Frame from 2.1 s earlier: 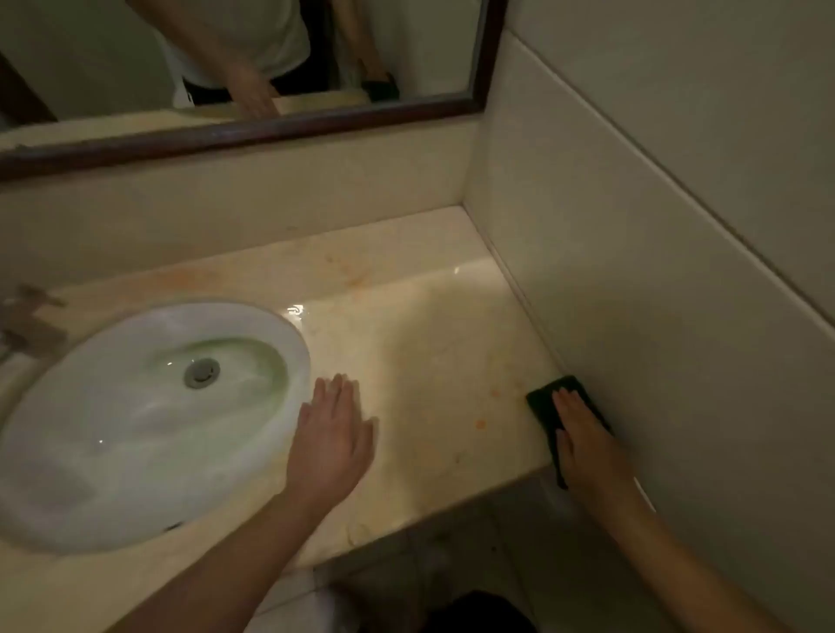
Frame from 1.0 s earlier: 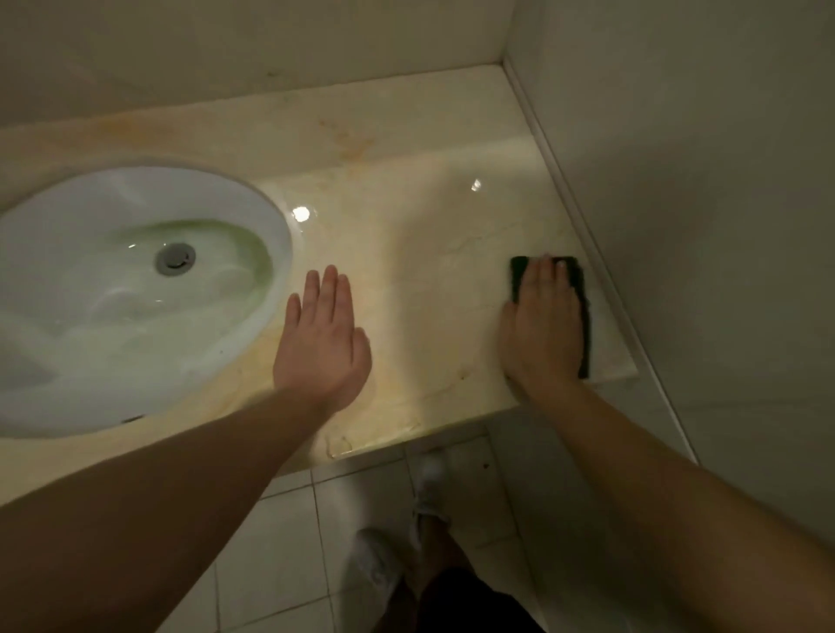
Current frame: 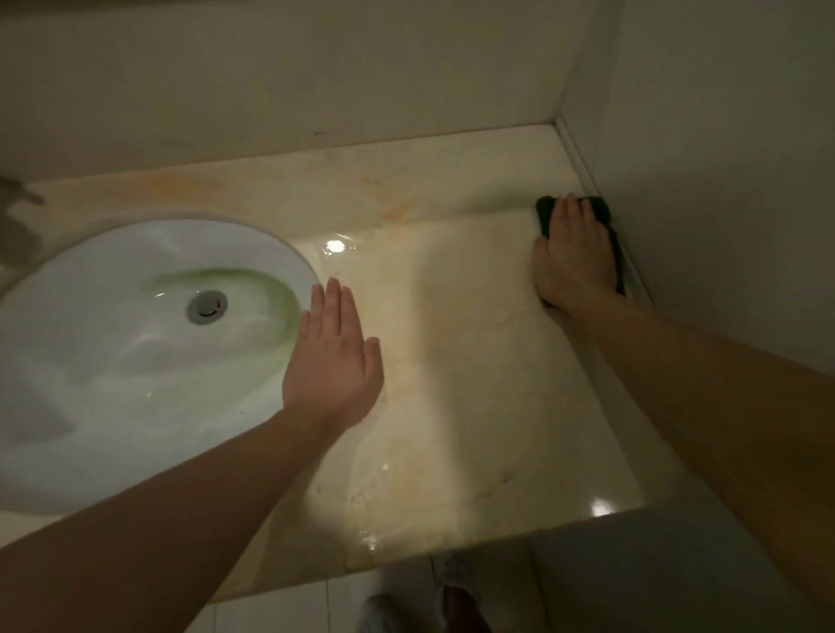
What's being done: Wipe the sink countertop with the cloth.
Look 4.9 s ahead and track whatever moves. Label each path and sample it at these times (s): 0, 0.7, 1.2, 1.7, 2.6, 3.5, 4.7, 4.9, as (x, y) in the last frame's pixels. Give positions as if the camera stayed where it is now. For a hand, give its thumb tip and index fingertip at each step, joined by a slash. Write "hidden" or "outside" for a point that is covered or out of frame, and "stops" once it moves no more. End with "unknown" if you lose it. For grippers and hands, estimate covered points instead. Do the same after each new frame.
dark green cloth: (578, 241) (584, 329) (508, 188) (378, 254) (365, 269) (407, 309) (470, 423) (456, 463)
left hand: (367, 335)/(339, 286) (368, 336)/(342, 289) (300, 205)/(266, 172) (289, 208)/(267, 172) (285, 212)/(267, 175) (438, 286)/(382, 250) (523, 444)/(496, 380) (507, 501)/(476, 423)
right hand: (544, 238)/(566, 200) (548, 334)/(562, 291) (477, 193)/(492, 163) (362, 285)/(338, 255) (348, 305)/(318, 274) (513, 243)/(519, 204) (511, 334)/(518, 289) (495, 358)/(515, 309)

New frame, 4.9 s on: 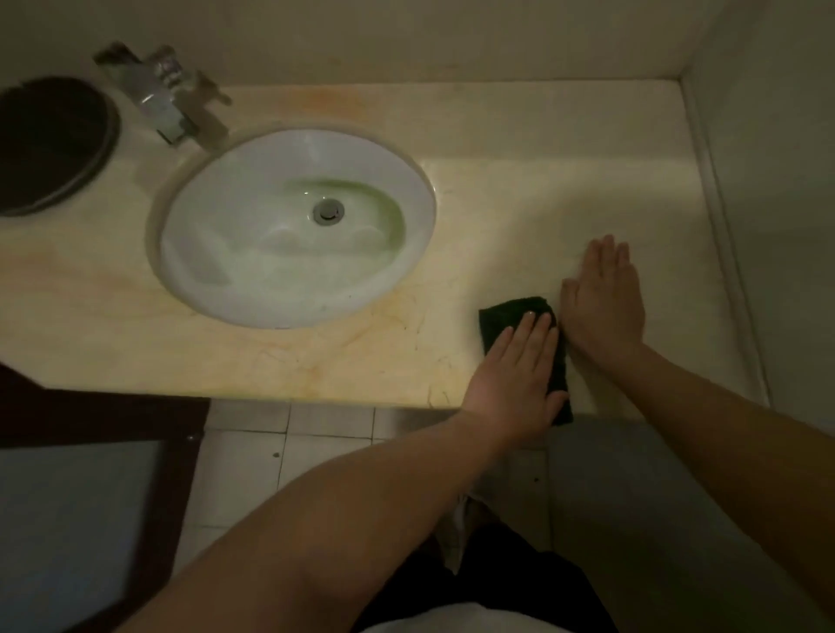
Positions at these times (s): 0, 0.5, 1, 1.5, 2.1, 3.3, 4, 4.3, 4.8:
dark green cloth: (524, 352) (348, 361) (453, 305) (278, 350) (357, 344) (42, 351) outside (20, 266) outside
left hand: (561, 387)/(548, 325) (384, 389)/(371, 333) (482, 333)/(476, 284) (297, 365)/(293, 316) (380, 371)/(372, 319) (61, 370)/(54, 327) outside (46, 277)/(30, 242) (4, 311)/outside
right hand: (573, 281)/(600, 244) (499, 295)/(527, 257) (507, 292)/(530, 253) (479, 307)/(513, 270) (454, 317)/(488, 278) (147, 321)/(193, 289) (151, 306)/(186, 277) stops

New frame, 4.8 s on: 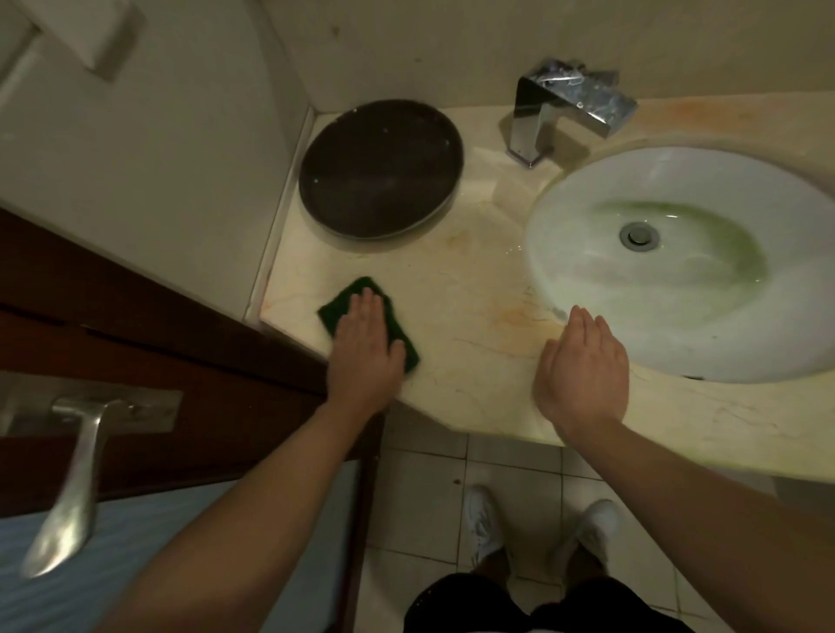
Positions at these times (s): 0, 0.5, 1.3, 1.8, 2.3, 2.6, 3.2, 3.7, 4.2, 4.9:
dark green cloth: (368, 326) (316, 276) (296, 304) (304, 305) (426, 318) (513, 337) (590, 340) (431, 285) (502, 205) (566, 325)
left hand: (394, 341)/(370, 297) (343, 274)/(308, 253) (319, 299)/(272, 289) (333, 301)/(283, 288) (456, 336)/(429, 289) (518, 348)/(511, 298) (398, 302)/(363, 270) stops
right hand: (556, 346)/(581, 315) (557, 347)/(582, 316) (558, 343)/(579, 317) (555, 346)/(577, 318) (558, 343)/(577, 316) (579, 336)/(594, 297) (553, 372)/(578, 327) (427, 327)/(409, 291) (481, 231)/(486, 190) (546, 349)/(559, 302)

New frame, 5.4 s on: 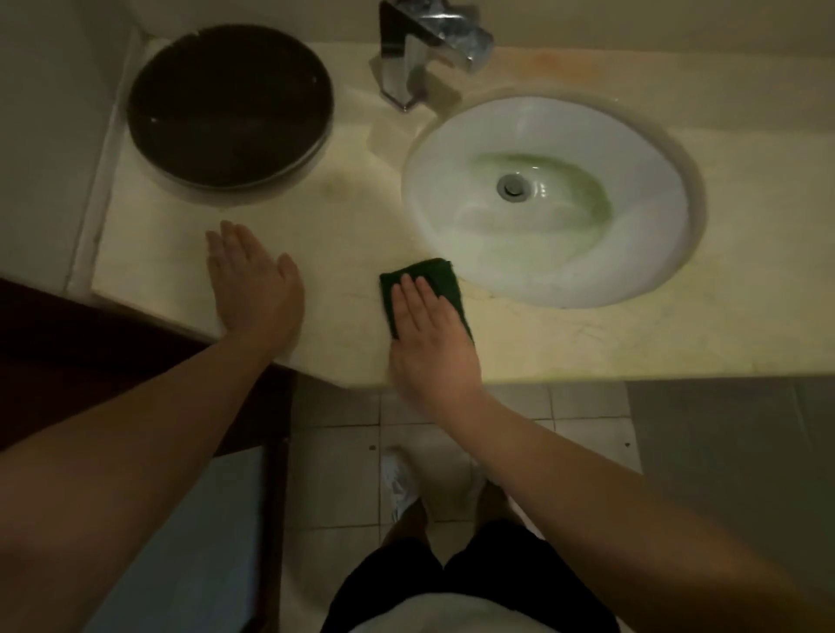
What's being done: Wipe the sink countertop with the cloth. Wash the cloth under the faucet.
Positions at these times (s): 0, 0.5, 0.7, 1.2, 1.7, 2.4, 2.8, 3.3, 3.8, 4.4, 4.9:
dark green cloth: (424, 303) (699, 316) (694, 307) (616, 92) (476, 54) (539, 58) (633, 60) (790, 115) (719, 134) (806, 146) (687, 251)
left hand: (282, 258)/(234, 230) (421, 284)/(374, 247) (424, 277)/(374, 241) (491, 125)/(465, 88) (459, 113)/(435, 95) (478, 107)/(442, 76) (524, 91)/(490, 58) (603, 88)/(561, 57) (602, 87)/(560, 56) (597, 84)/(558, 55) (614, 110)/(588, 70)
right hand: (399, 339)/(404, 290) (653, 325)/(698, 305) (664, 317)/(686, 292) (637, 88)/(632, 71) (462, 96)/(454, 75) (520, 84)/(518, 60) (617, 77)/(619, 47) (763, 122)/(775, 116) (714, 161)/(695, 135) (783, 163)/(790, 134) (665, 283)/(653, 239)

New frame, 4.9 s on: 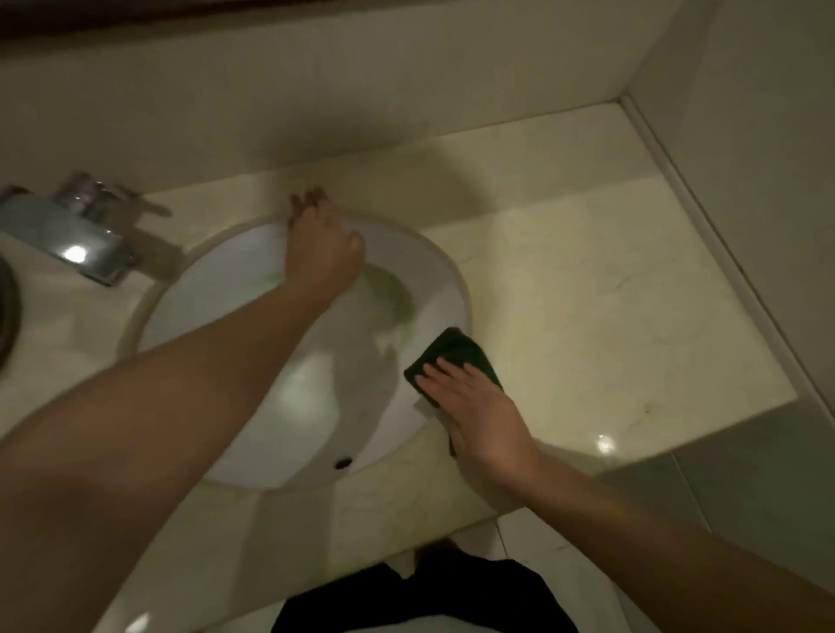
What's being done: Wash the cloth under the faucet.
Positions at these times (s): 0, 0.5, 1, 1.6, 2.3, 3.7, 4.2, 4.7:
dark green cloth: (454, 372) (297, 299) (253, 337) (181, 240) (178, 328) (185, 298) (189, 287) (198, 290)
left hand: (348, 233)/(311, 195) (218, 351)/(241, 355) (174, 329)/(193, 336) (235, 316)/(230, 289) (153, 295)/(161, 286) (130, 253)/(124, 248) (116, 263)/(129, 246) (109, 248)/(132, 241)
right hand: (439, 413)/(417, 367) (328, 304)/(333, 285) (214, 246)/(277, 259) (101, 130)/(114, 179) (100, 189)/(109, 187) (195, 275)/(194, 274) (186, 268)/(209, 275) (217, 256)/(205, 279)

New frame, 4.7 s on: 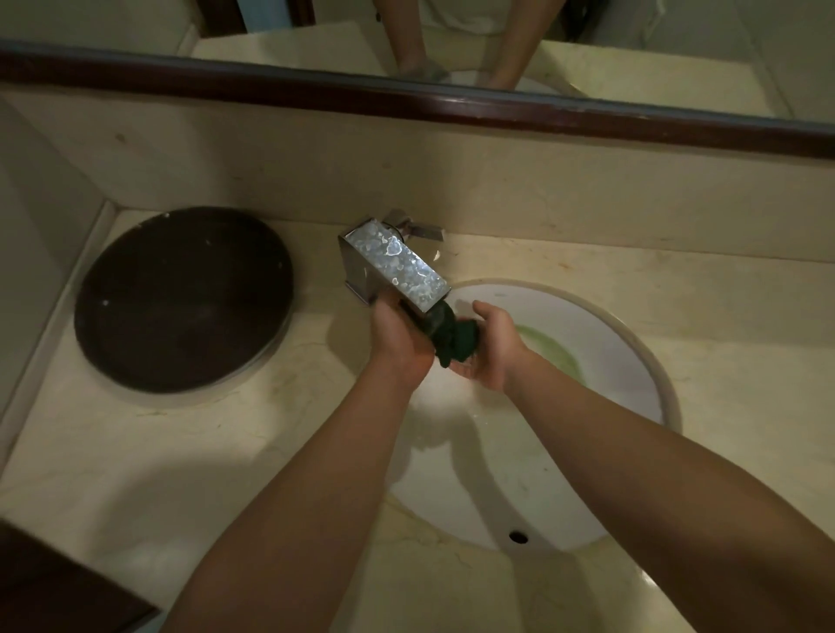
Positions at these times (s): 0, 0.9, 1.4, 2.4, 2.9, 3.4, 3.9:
dark green cloth: (450, 334) (430, 326) (445, 328) (436, 333) (432, 326) (442, 343) (450, 332)
left hand: (405, 281)/(428, 282) (385, 285)/(408, 280) (426, 302)/(426, 302) (412, 285)/(416, 280) (415, 301)/(418, 293) (430, 310)/(428, 314) (413, 288)/(422, 288)
right hand: (468, 307)/(445, 321) (434, 300)/(428, 323) (463, 309)/(446, 320) (449, 303)/(434, 314) (443, 294)/(425, 310) (450, 322)/(448, 323) (476, 322)/(455, 324)

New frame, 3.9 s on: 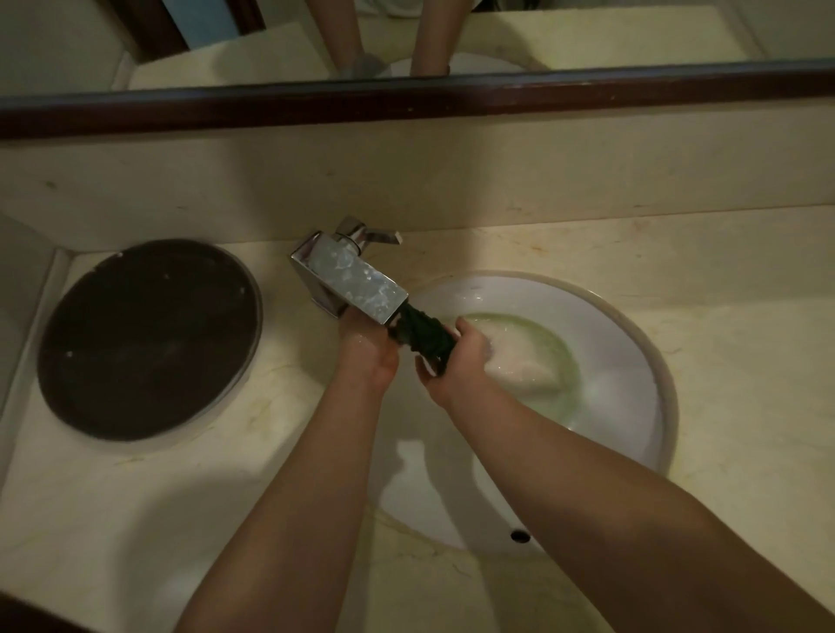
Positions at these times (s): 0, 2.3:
right hand: (451, 321)/(431, 325) (416, 319)/(415, 319)

